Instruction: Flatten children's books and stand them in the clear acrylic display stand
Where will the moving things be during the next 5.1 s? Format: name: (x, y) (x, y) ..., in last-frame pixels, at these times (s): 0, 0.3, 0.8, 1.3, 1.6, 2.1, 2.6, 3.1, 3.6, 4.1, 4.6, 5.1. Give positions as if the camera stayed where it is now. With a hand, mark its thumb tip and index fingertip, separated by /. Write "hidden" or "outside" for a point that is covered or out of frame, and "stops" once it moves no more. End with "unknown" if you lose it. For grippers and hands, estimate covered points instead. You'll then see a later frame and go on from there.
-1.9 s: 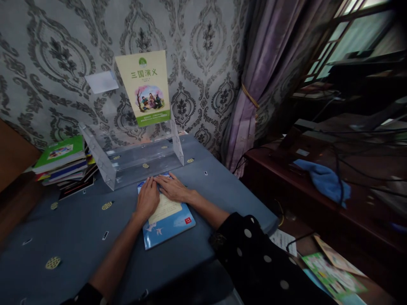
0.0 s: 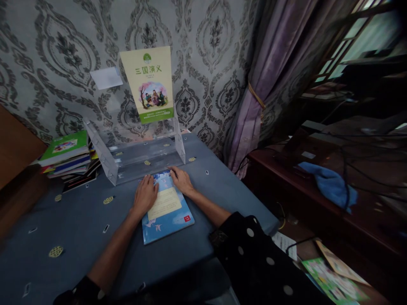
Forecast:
left hand: (156, 184)/(155, 177) (160, 183)/(160, 176) (169, 180)/(171, 172) (170, 180)/(174, 173) (170, 181)/(175, 174) (171, 180)/(174, 173) (173, 183)/(176, 175) (175, 188)/(178, 180) (179, 195)/(181, 187) (186, 215)/(189, 202) (195, 246)/(197, 223) (185, 257)/(185, 232)
right hand: (171, 171)/(166, 167) (171, 171)/(167, 167) (173, 168)/(167, 164) (175, 168)/(169, 164) (175, 169)/(170, 166) (175, 169)/(169, 166) (176, 170)/(171, 168) (178, 173)/(172, 171) (181, 179)/(175, 176) (190, 195)/(181, 191) (199, 226)/(186, 216) (194, 235)/(183, 225)

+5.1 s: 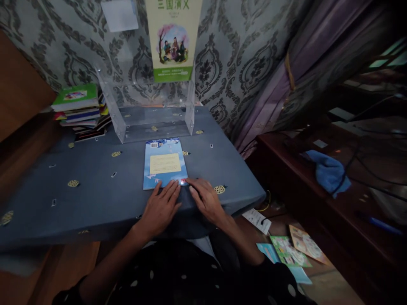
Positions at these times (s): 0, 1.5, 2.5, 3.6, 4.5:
left hand: (180, 202)/(183, 187) (150, 195)/(156, 186) (152, 159)/(156, 158) (156, 144)/(157, 143) (155, 146)/(157, 144)
right hand: (191, 188)/(182, 180) (143, 174)/(138, 171) (150, 153)/(145, 151) (163, 147)/(160, 141) (172, 145)/(170, 141)

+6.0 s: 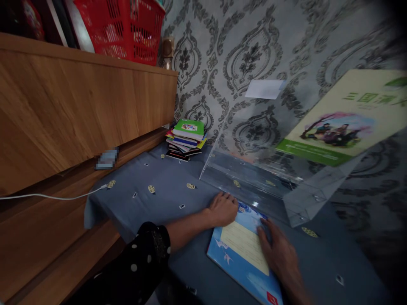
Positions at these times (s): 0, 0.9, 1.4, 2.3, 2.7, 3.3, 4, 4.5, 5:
left hand: (233, 207)/(234, 204) (247, 214)/(251, 214) (258, 220)/(272, 220) (256, 220)/(271, 220) (255, 218)/(270, 219) (254, 217)/(268, 217) stops
right hand: (258, 226)/(258, 219) (263, 232)/(258, 221) (266, 232)/(259, 219) (266, 231)/(260, 220) (265, 229)/(258, 219) stops

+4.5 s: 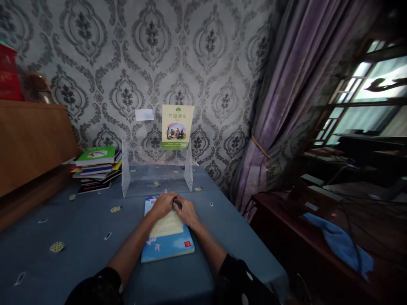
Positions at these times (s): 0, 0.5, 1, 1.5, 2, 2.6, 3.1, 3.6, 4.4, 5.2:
left hand: (172, 202)/(178, 196) (171, 201)/(178, 196) (170, 201)/(177, 196) (170, 202)/(178, 196) (171, 201)/(177, 196) (173, 201)/(179, 198) (174, 203)/(180, 200) (174, 210)/(182, 206) (179, 220)/(187, 216) (180, 234)/(189, 231)
right hand: (175, 204)/(171, 201) (175, 205)/(171, 202) (174, 205)/(171, 202) (175, 204)/(171, 202) (174, 204)/(171, 201) (176, 205)/(172, 204) (177, 206)/(173, 209) (179, 213)/(175, 213) (183, 225)/(177, 223) (182, 253)/(185, 243)

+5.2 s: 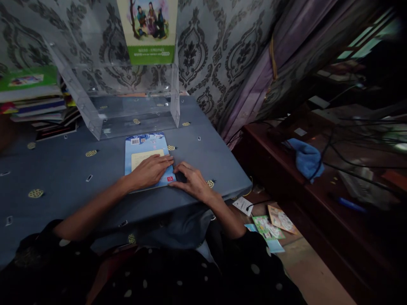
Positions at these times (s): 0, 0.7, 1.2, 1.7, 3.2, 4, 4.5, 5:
blue children's fairy tale book: (148, 161) (148, 161) (148, 161) (148, 161) (161, 199) (142, 152) (151, 175) (151, 175)
left hand: (166, 168)/(175, 164) (167, 185)/(181, 181) (151, 197)/(170, 182) (134, 200)/(146, 190) (152, 239)/(155, 210) (103, 123)/(104, 112) (130, 160)/(130, 150) (141, 158)/(141, 148)
right hand: (168, 183)/(171, 175) (172, 179)/(177, 176) (170, 185)/(167, 172) (130, 201)/(124, 186) (162, 195)/(156, 174) (173, 147)/(168, 147) (167, 162)/(160, 158) (164, 159)/(158, 154)

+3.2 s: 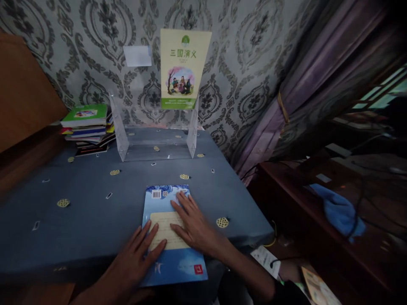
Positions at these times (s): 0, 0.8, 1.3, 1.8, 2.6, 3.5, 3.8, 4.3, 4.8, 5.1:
blue children's fairy tale book: (172, 230) (168, 182) (164, 201) stops
left hand: (154, 278)/(164, 241) (139, 154)/(139, 144) (146, 183)/(147, 174) (157, 183)/(157, 173) (173, 179)/(178, 171) (162, 182)/(162, 174) (170, 179)/(175, 171) (174, 176)/(179, 170) (174, 179)/(179, 173) (174, 183)/(180, 177)
right hand: (172, 225)/(169, 201) (191, 179)/(186, 177) (180, 190)/(174, 186) (177, 187)/(172, 181) (180, 183)/(171, 177) (174, 179)/(168, 173) (176, 178)/(171, 173) (179, 182)/(173, 175) (179, 185)/(173, 177) (180, 189)/(174, 181)

